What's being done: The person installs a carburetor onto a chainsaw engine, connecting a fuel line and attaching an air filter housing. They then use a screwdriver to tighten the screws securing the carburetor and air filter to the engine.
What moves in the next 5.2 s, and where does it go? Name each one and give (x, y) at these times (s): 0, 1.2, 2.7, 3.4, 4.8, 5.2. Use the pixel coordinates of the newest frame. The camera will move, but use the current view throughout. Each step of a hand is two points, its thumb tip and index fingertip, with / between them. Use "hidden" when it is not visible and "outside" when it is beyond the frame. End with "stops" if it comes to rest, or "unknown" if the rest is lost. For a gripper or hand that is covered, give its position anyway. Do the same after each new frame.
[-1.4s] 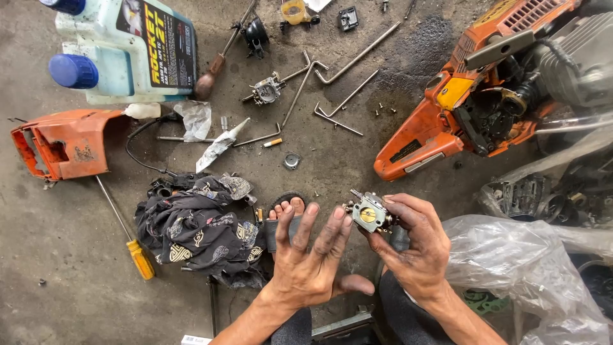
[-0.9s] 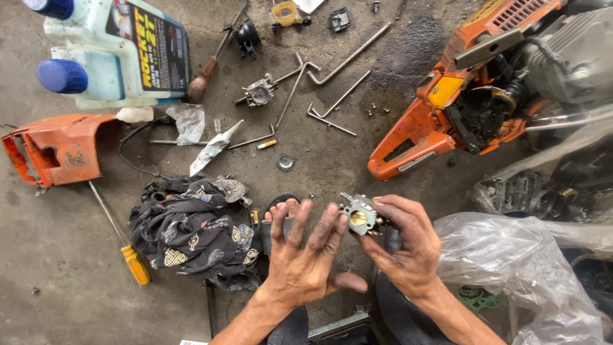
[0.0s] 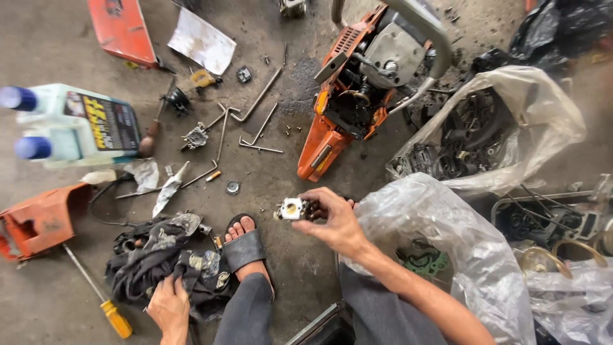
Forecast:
silver carburetor with brass valve: (292, 209) (348, 171) (352, 112) stops
dark patterned cloth rag: (168, 268) (157, 254) stops
left hand: (178, 277)/(174, 274) (300, 195)/(282, 167) (356, 120)/(340, 107) (353, 124)/(339, 111) (352, 121)/(338, 107) (354, 120)/(340, 105)
right hand: (293, 225)/(298, 199) (354, 177)/(353, 174) (379, 122)/(373, 121) (379, 117)/(373, 117) (382, 112)/(372, 112) (377, 116)/(371, 118)

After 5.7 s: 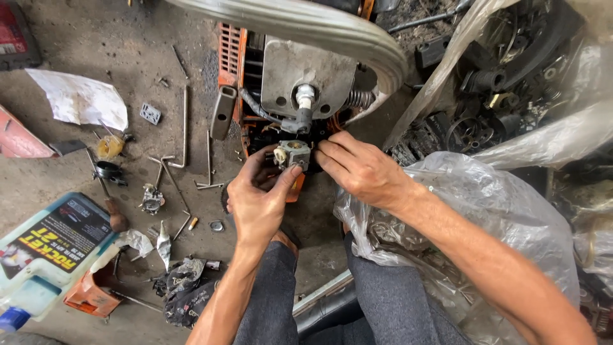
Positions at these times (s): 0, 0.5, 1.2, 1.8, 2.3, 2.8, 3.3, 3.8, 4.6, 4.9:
silver carburetor with brass valve: (293, 154) (292, 153) (295, 154) (294, 155) (296, 152) (294, 149) (294, 147) (294, 146) (287, 140) (285, 141)
left hand: (298, 167)/(275, 145) (297, 164)/(274, 148) (296, 170)/(275, 144) (302, 172)/(279, 143) (298, 167)/(278, 139) (301, 157)/(279, 139) (294, 156)/(271, 137) (294, 150)/(273, 140) (287, 149)/(264, 137) (285, 155)/(267, 147)
right hand: (322, 160)/(319, 155) (326, 160)/(320, 153) (324, 135)/(318, 127) (324, 135)/(316, 130) (328, 144)/(318, 135) (329, 144)/(316, 133) (331, 135)/(318, 127) (329, 158)/(314, 130) (304, 162)/(312, 131) (293, 155)/(296, 134)

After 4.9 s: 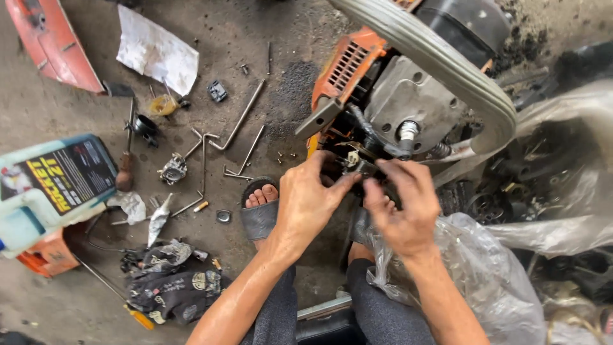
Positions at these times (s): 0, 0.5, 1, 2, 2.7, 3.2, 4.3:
yellowish plastic air filter mount with screws: (164, 104) (164, 104) (164, 104) (164, 104) (164, 104) (164, 104) (328, 223)
left hand: (357, 176)/(334, 163) (355, 187)/(346, 162) (354, 177)/(346, 157) (355, 182)/(347, 160) (285, 209)/(277, 184) (189, 192)/(159, 175) (324, 234)/(336, 220)
right hand: (369, 179)/(381, 163) (356, 157)/(358, 149) (360, 158)/(360, 155) (378, 198)/(397, 186) (374, 180)/(388, 173) (373, 176)/(391, 168) (376, 185)/(375, 179)

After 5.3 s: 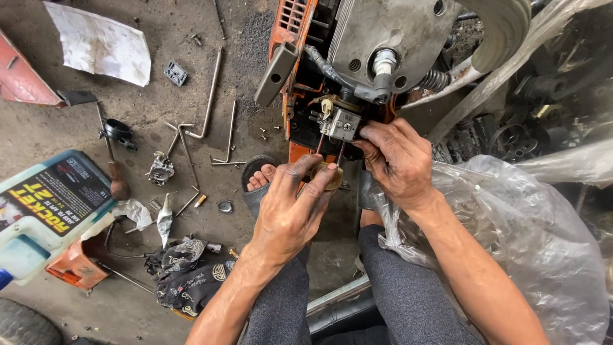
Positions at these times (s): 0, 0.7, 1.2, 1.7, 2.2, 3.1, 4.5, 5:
yellowish plastic air filter mount with screws: (327, 175) (329, 167) (330, 163) (333, 164) (330, 161) (338, 150) stops
left hand: (324, 184)/(331, 166) (329, 174)/(332, 156) (333, 170)/(332, 166) (336, 172)/(335, 168) (331, 169)/(330, 166) (288, 152)/(287, 143) (309, 142)/(311, 134) (316, 165)/(310, 152)
right hand: (358, 137)/(359, 133) (359, 136)/(359, 130) (373, 143)/(368, 132) (351, 163)/(349, 154) (354, 160)/(358, 154) (343, 165)/(358, 160) (351, 166)/(352, 161) (343, 170)/(349, 163)

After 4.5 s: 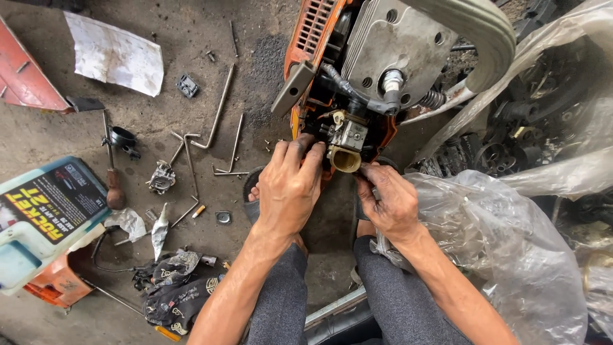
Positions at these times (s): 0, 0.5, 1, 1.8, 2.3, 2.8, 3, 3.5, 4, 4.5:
thin steel hex key: (231, 173) (231, 173) (231, 173) (240, 176) (279, 183) (334, 193) (337, 190) (337, 188) (327, 191) (327, 191)
left hand: (318, 153)/(321, 145) (326, 173)/(321, 161) (174, 285)/(167, 277) (222, 182)/(223, 175) (244, 230)/(243, 207) (314, 216)/(323, 222) (316, 212)/(322, 220) (322, 210)/(337, 212) (320, 210)/(327, 214) (326, 212)/(321, 220)
right hand: (355, 175)/(356, 171) (348, 179)/(354, 173) (461, 157)/(453, 140) (336, 202)/(343, 190) (364, 187)/(378, 168) (351, 180)/(364, 155) (352, 181)/(367, 157) (348, 180)/(359, 162) stops

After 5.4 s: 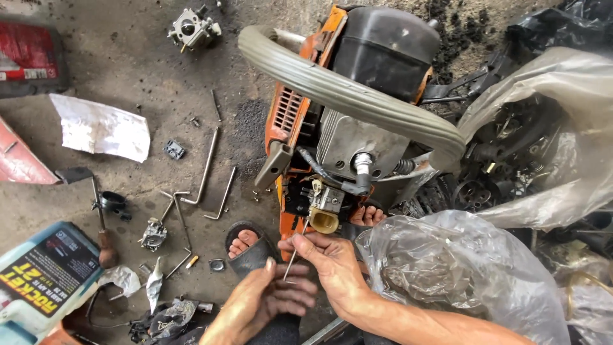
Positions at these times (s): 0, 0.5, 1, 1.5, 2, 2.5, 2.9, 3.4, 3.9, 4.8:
thin steel hex key: (295, 251) (294, 239) (295, 242) (290, 242) (290, 245) (288, 244) (290, 243) (291, 246) (290, 240) (297, 239)
left hand: (275, 261)/(310, 274) (290, 263)/(284, 250) (285, 266)/(285, 253) (284, 266)/(276, 254) (288, 266)/(284, 251) (274, 272)/(280, 262) (279, 268)/(283, 253) (271, 268)/(290, 270) (277, 261)/(282, 258) (269, 250)/(292, 258)
right hand: (295, 237)/(283, 246) (293, 231)/(280, 242) (300, 228)/(287, 233) (298, 230)/(286, 233) (291, 235)/(280, 244) (292, 233)/(282, 242) (295, 234)/(284, 241) (296, 233)/(287, 240) (294, 234)/(283, 240) (291, 240)/(287, 232)

